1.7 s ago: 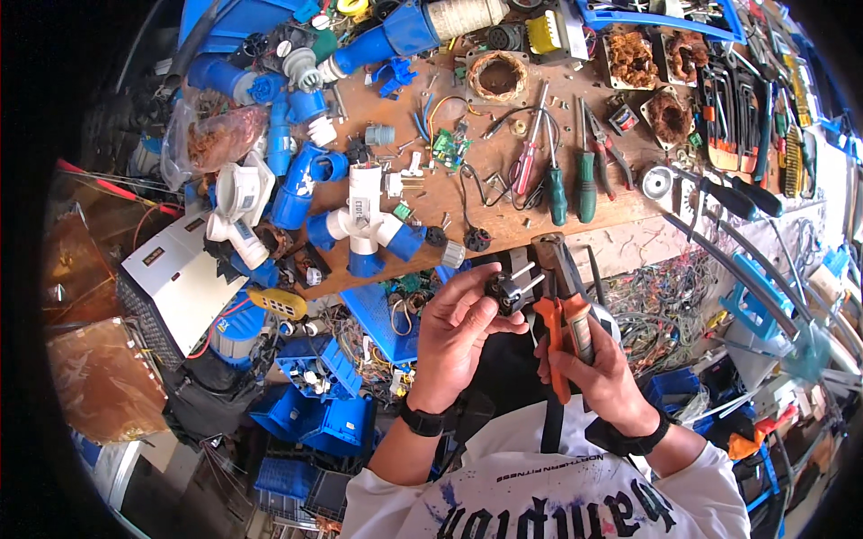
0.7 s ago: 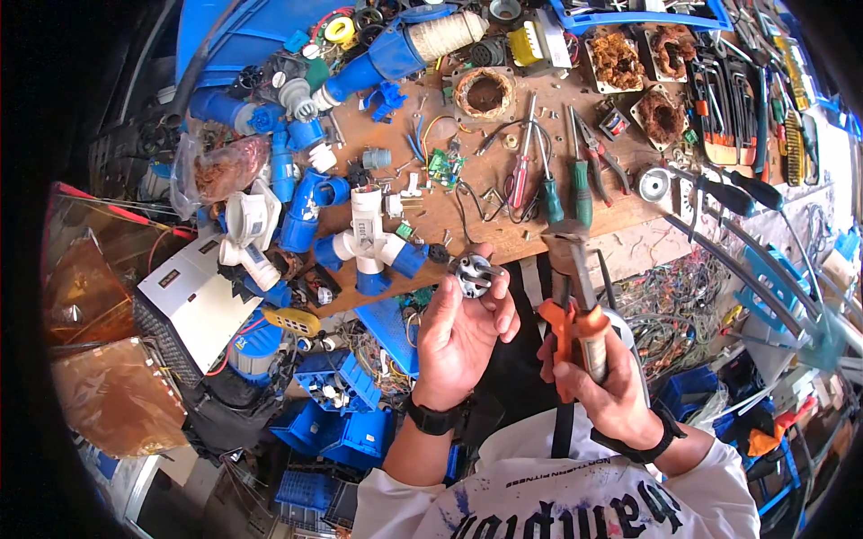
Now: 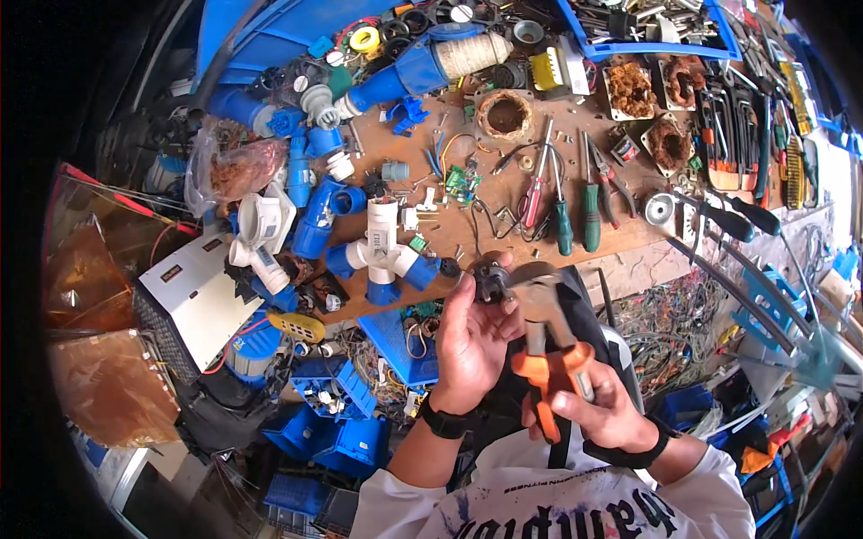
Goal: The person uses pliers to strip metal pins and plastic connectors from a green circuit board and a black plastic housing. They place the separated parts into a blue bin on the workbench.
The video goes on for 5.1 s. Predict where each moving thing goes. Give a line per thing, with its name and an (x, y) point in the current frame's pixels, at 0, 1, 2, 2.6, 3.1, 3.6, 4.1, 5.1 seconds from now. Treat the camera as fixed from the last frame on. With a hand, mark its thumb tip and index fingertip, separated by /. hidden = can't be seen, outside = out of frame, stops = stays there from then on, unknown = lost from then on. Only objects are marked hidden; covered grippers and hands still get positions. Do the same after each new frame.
orange-handled pliers: (550, 350) (628, 344) outside hidden hidden hidden hidden hidden
black round plug housing: (491, 283) (464, 359) hidden hidden hidden hidden hidden hidden
metal plug pin: hidden (433, 363) hidden hidden hidden hidden hidden (558, 186)
left hand: (458, 271)/(503, 254) (431, 397)/(472, 316) unknown
right hand: (552, 401)/(525, 367) (589, 458)/(601, 353) unknown

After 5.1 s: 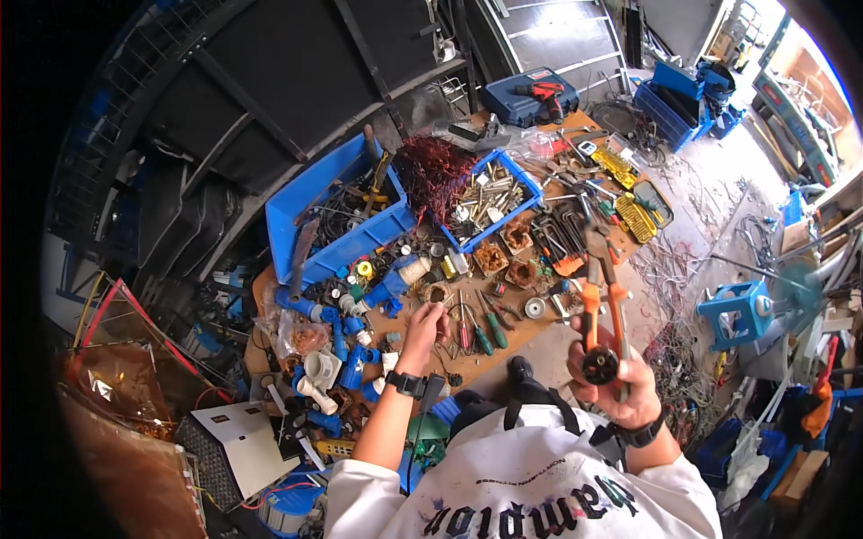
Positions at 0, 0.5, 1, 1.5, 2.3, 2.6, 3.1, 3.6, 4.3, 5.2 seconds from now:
orange-handled pliers: (603, 294) (641, 305) (580, 275) (590, 263) (599, 264) (600, 263) (586, 280) (519, 338) (463, 375) (478, 376)
black round plug housing: (599, 365) (620, 372) (556, 331) (535, 342) (554, 350) (557, 350) (490, 349) (447, 357) (395, 384) (401, 369)
metal plug pin: (444, 309) (449, 227) hidden hidden hidden hidden hidden hidden hidden hidden
left hand: (439, 303)/(445, 313) (452, 224)/(455, 229) (555, 347)/(555, 310) (536, 357)/(529, 315) (570, 369)/(547, 324) (575, 366)/(552, 323) (467, 335)/(494, 326) (419, 342)/(450, 338) (362, 369)/(390, 360) (375, 349)/(404, 349)
right hand: (627, 369)/(576, 323) (638, 377)/(613, 330) (562, 352)/(573, 288) (572, 338)/(568, 304) (586, 335)/(581, 311) (588, 336)/(584, 313) (582, 350)/(583, 288) (544, 380)/(537, 321) (499, 413)/(483, 361) (491, 417)/(488, 363)

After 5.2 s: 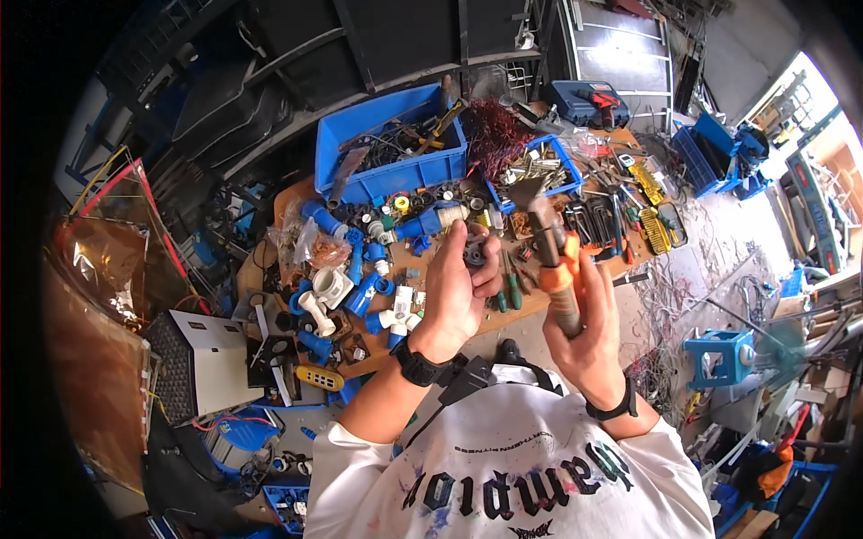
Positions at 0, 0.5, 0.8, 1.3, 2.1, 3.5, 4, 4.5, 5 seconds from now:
orange-handled pliers: (554, 264) (519, 261) (516, 259) (570, 249) (515, 248) (545, 249) (545, 255) (544, 245) (516, 246)
black round plug housing: (475, 251) (482, 254) (486, 253) (481, 247) (485, 245) (500, 237) (505, 246) (471, 233) (473, 233)
left hand: (457, 224)/(484, 232) (466, 227)/(488, 235) (466, 230)/(487, 234) (467, 226)/(490, 231) (473, 222)/(491, 229) (530, 252)/(502, 209) (531, 254)/(504, 220) (448, 218)/(490, 225) (446, 211)/(490, 221)
right hand: (549, 315)/(572, 248) (542, 316)/(556, 249) (546, 316)/(553, 248) (560, 299)/(582, 231) (550, 298)/(558, 227) (547, 316)/(535, 285) (545, 327)/(529, 289) (548, 321)/(535, 267) (536, 304)/(548, 225)

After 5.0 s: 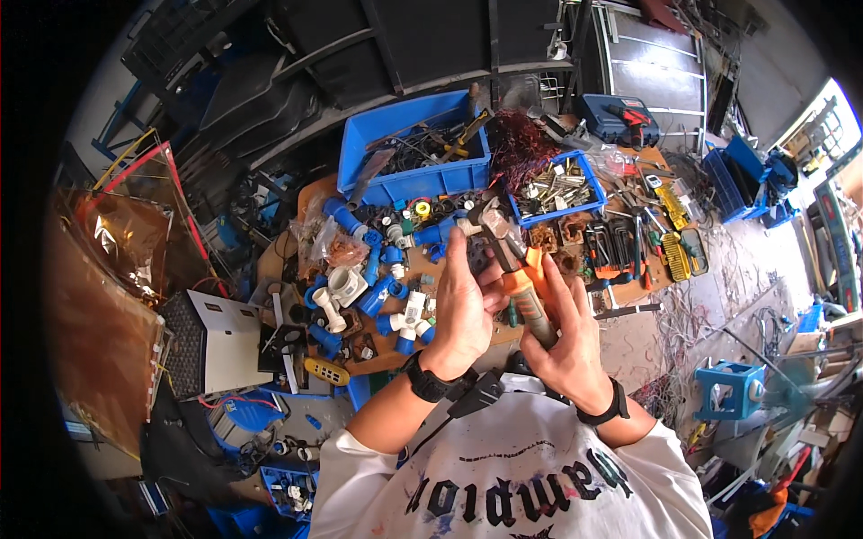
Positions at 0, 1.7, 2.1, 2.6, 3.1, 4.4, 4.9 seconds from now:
orange-handled pliers: (518, 272) (519, 271) (537, 275) (610, 269) (524, 272) (671, 265) (573, 287)
left hand: (449, 232)/(495, 243) (463, 239)/(493, 266) (460, 240)/(491, 269) (458, 226)/(489, 253) (465, 241)/(495, 265) stops
right hand: (532, 332)/(552, 254) (544, 327)/(550, 252) (553, 331)/(566, 256) (576, 327)/(610, 250) (550, 332)/(563, 251) (605, 320)/(661, 248) (566, 331)/(588, 263)

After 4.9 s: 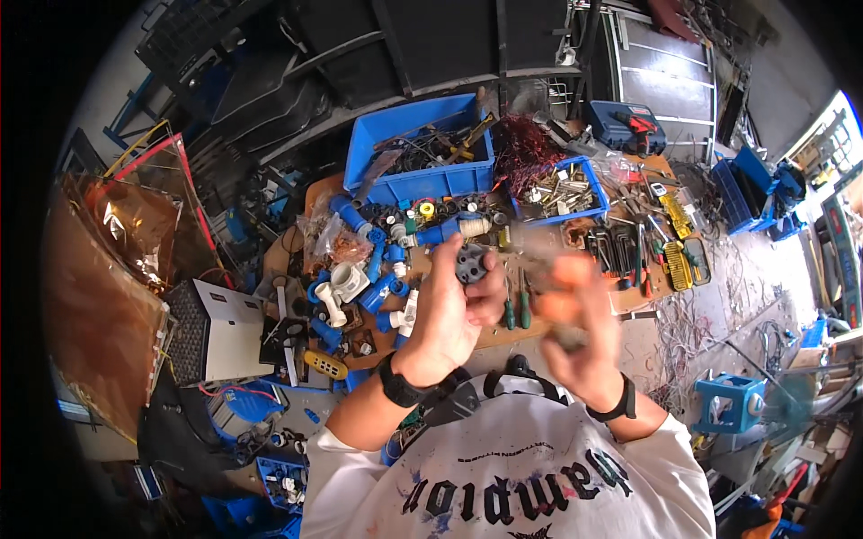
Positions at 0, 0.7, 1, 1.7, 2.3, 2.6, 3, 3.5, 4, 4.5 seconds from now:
orange-handled pliers: (558, 286) (573, 262) (565, 261) (578, 241) (591, 238) (596, 234) (550, 261) (524, 337) (495, 351) (481, 352)
black round plug housing: (471, 264) (470, 265) (493, 281) (516, 309) (527, 305) (528, 301) (494, 307) (458, 334) stops
left hand: (455, 232)/(486, 264) (455, 241)/(491, 262) (520, 288)/(509, 262) (547, 336)/(543, 278) (544, 332)/(540, 268) (534, 323)/(529, 271) (502, 326)/(494, 293) (463, 344)/(453, 331) (465, 341)/(462, 327) (460, 338)/(460, 322)
right hand: (552, 330)/(570, 262) (565, 331)/(580, 251) (548, 331)/(537, 288) (553, 291)/(541, 250) (561, 292)/(551, 249) (559, 292)/(557, 247) (535, 312)/(539, 297) (534, 367)/(531, 349) (488, 372)/(496, 358) (476, 372)/(488, 354)

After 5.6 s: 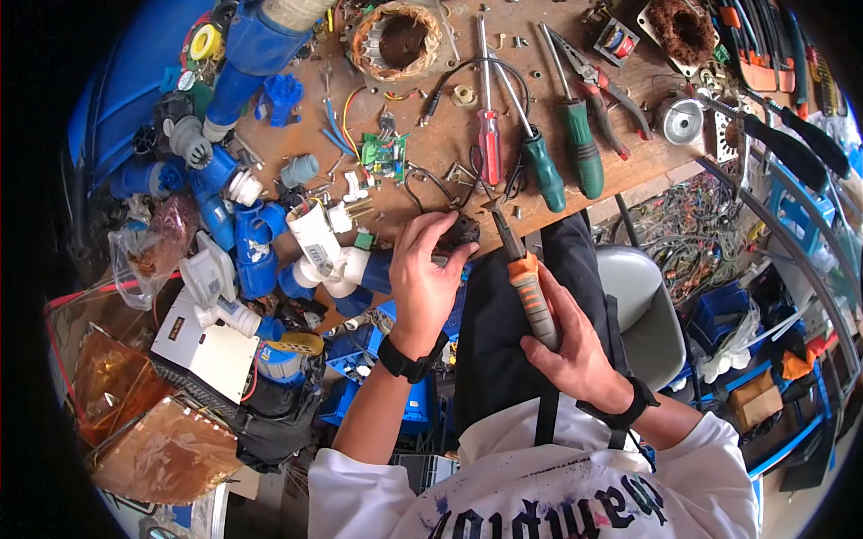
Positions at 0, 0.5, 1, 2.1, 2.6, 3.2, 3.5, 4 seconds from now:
orange-handled pliers: (523, 272) (510, 263) (503, 264) (498, 270) (504, 264) (502, 259) (519, 259) (578, 296)
black round plug housing: (460, 233) (463, 233) (463, 235) (457, 237) (460, 235) (460, 232) (461, 226) (455, 301)
left hand: (466, 243)/(454, 214) (469, 248)/(454, 217) (470, 250)/(454, 220) (458, 252)/(444, 221) (461, 250)/(446, 221) (465, 248)/(449, 219) (462, 246)/(448, 220) (469, 334)/(438, 272)
right hand: (529, 344)/(546, 262) (517, 331)/(536, 247) (521, 330)/(531, 248) (523, 334)/(526, 260) (524, 333)/(528, 254) (529, 326)/(526, 248) (532, 327)/(540, 246) (588, 394)/(607, 290)

